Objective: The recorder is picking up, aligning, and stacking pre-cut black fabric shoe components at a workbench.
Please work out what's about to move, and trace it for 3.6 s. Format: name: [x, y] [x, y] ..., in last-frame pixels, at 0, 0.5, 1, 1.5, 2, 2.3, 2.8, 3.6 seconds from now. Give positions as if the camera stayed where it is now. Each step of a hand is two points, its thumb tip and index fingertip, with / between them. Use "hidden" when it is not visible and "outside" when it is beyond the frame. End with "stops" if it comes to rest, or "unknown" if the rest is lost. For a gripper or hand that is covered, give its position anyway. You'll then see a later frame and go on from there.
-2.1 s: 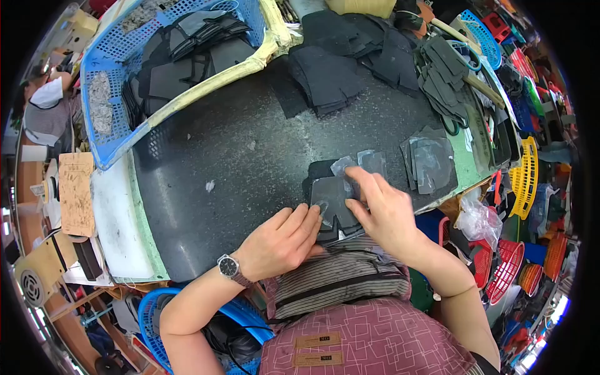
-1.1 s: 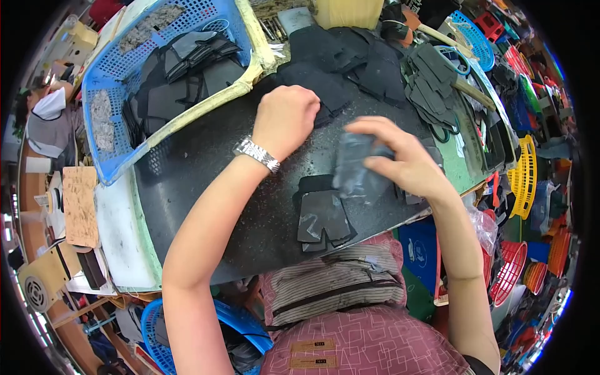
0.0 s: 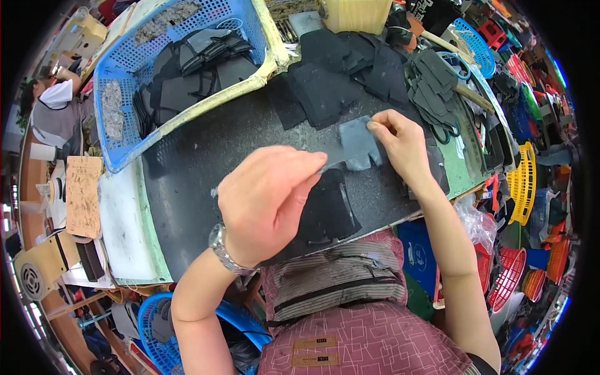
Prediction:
grey notched fabric piece: [331, 156] [329, 194] [318, 212] [321, 212] [325, 214] [325, 214] [325, 214] hidden
grey notched fabric piece: [360, 142] [367, 134] [367, 134] [367, 134] [363, 138] [325, 153] [332, 101] [329, 203]
black fabric shoe piece: [323, 92] [323, 92] [323, 92] [323, 92] [327, 93] [331, 93] [331, 131] [315, 181]
left hand: [313, 167]/[320, 154] [324, 200]/[303, 150] [301, 223]/[280, 177] [309, 221]/[300, 176] [325, 112]/[327, 95] [323, 104]/[322, 102] [322, 169]/[328, 155] [322, 212]/[312, 204]
right hand: [369, 133]/[370, 122] [344, 206]/[345, 166] [334, 223]/[337, 180] [341, 219]/[342, 179] [368, 136]/[375, 121] [330, 158]/[330, 142] [334, 112]/[335, 103] [337, 227]/[340, 206]

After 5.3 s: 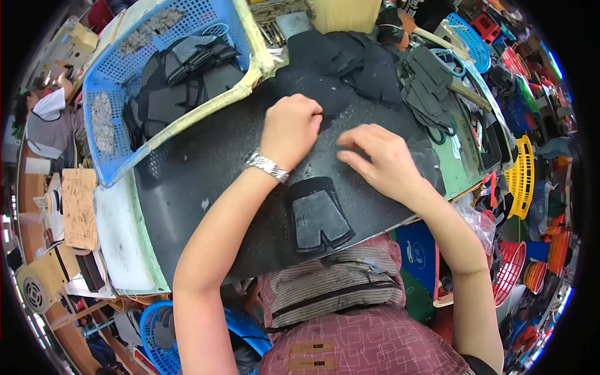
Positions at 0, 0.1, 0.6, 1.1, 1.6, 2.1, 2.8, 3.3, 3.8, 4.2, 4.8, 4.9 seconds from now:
black fabric shoe piece: [323, 98] [313, 98] [325, 198] [320, 181] [320, 181] [320, 181] [320, 181] hidden hidden hidden hidden hidden
grey notched fabric piece: hidden hidden [420, 175] [479, 153] [329, 209] [319, 212] [324, 212] hidden hidden hidden hidden hidden
black fabric shoe piece: hidden hidden [320, 100] [320, 100] [320, 100] [320, 100] [322, 96] [318, 207] [308, 185] stops
grey notched fabric piece: hidden hidden hidden hidden [422, 168] [422, 168] [422, 168] [417, 168] [418, 162] [472, 153] [317, 215] [316, 214]
left hand: [316, 115]/[316, 102] [309, 105]/[307, 97] [331, 251]/[341, 235] [404, 171]/[407, 141] [316, 219]/[305, 181] [301, 225]/[287, 183] [307, 116]/[310, 105] [303, 252]/[307, 224] [414, 170]/[405, 169] [422, 166]/[407, 160] [303, 225]/[282, 187] [300, 224]/[275, 184]
right hand: [343, 152]/[344, 138] [327, 134]/[323, 121] [419, 135]/[421, 126] [486, 170]/[485, 171] [349, 210]/[355, 165] [334, 210]/[336, 172] [331, 130]/[325, 111] [410, 199]/[412, 181] [412, 196]/[413, 186] [483, 166]/[479, 160] [335, 215]/[337, 167] [331, 213]/[333, 167]

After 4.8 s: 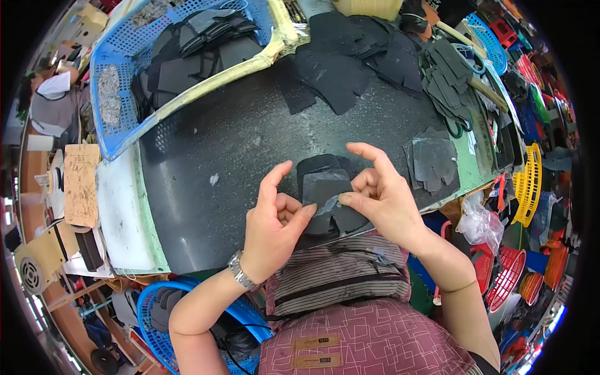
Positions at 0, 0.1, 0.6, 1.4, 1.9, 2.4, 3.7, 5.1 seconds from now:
stack of layered fabric pieces: [327, 194] [327, 194] [325, 182] hidden hidden hidden hidden hidden
black fabric shoe piece: hidden hidden [335, 76] [335, 76] [314, 78] [326, 188] [326, 188] hidden
grey notched fabric piece: [433, 162] [433, 162] [433, 162] [433, 162] [433, 162] [438, 153] [378, 185] hidden
black fabric shoe piece: hidden hidden hidden hidden hidden [332, 80] [332, 80] [336, 176]
left hand: [312, 209]/[291, 168] [308, 208]/[284, 164] [338, 236]/[349, 213] [285, 80]/[283, 62] [302, 77]/[305, 80] [317, 240]/[317, 206] [345, 204]/[357, 181] [311, 202]/[320, 188]
right hand: [346, 200]/[350, 150] [342, 198]/[346, 150] [330, 163]/[329, 151] [366, 75]/[361, 63] [348, 67]/[360, 84] [439, 160]/[439, 186] [378, 179]/[370, 167] [346, 119]/[336, 98]

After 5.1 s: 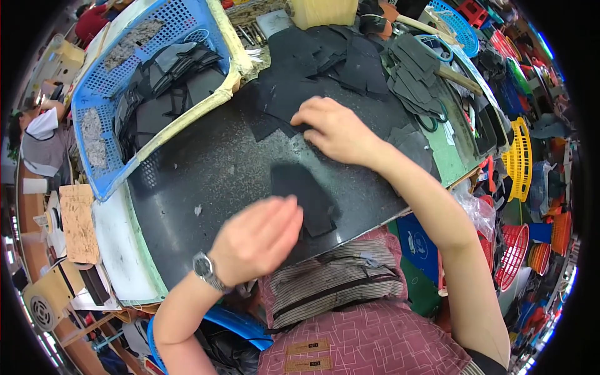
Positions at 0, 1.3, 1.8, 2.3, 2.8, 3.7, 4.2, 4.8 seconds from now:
grey notched fabric piece: hidden [407, 159] [407, 166] [450, 124] [301, 212] [296, 214] hidden hidden
black fabric shoe piece: [286, 105] [318, 130] [318, 130] [318, 130] [318, 130] [318, 130] [298, 197] [286, 194]
grey notched fabric piece: hidden hidden hidden hidden [404, 159] [404, 159] [404, 159] [414, 165]
left hand: [288, 223]/[294, 209] [375, 240]/[387, 216] [387, 176]/[402, 130] [389, 174]/[398, 147] [284, 224]/[256, 179] [309, 129]/[311, 118] [316, 241]/[322, 223] [392, 182]/[401, 156]
right hand: [314, 135]/[301, 116] [417, 159]/[422, 143] [410, 155]/[412, 137] [462, 123]/[464, 120] [317, 205]/[313, 176] [353, 164]/[347, 147] [406, 169]/[405, 150] [426, 163]/[425, 152]

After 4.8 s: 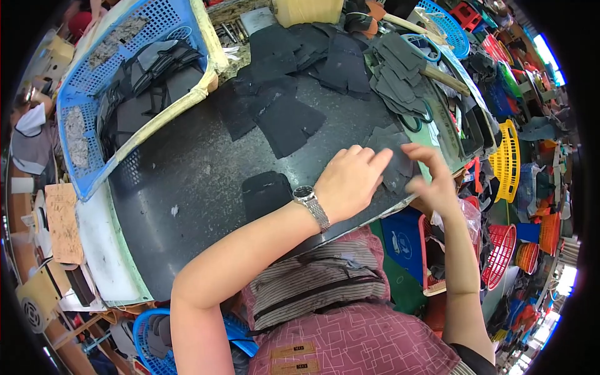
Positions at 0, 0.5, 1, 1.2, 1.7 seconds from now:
grey notched fabric piece: [398, 167] [436, 137] [437, 136] [331, 165] [271, 215]
left hand: [376, 184]/[386, 157] [412, 182]/[398, 134] [372, 162]/[361, 125] [341, 174]/[347, 163] [257, 224]/[236, 188]
right hand: [412, 165]/[411, 153] [453, 144]/[448, 137] [451, 153]/[452, 145] [359, 186]/[365, 162] [292, 209]/[291, 174]

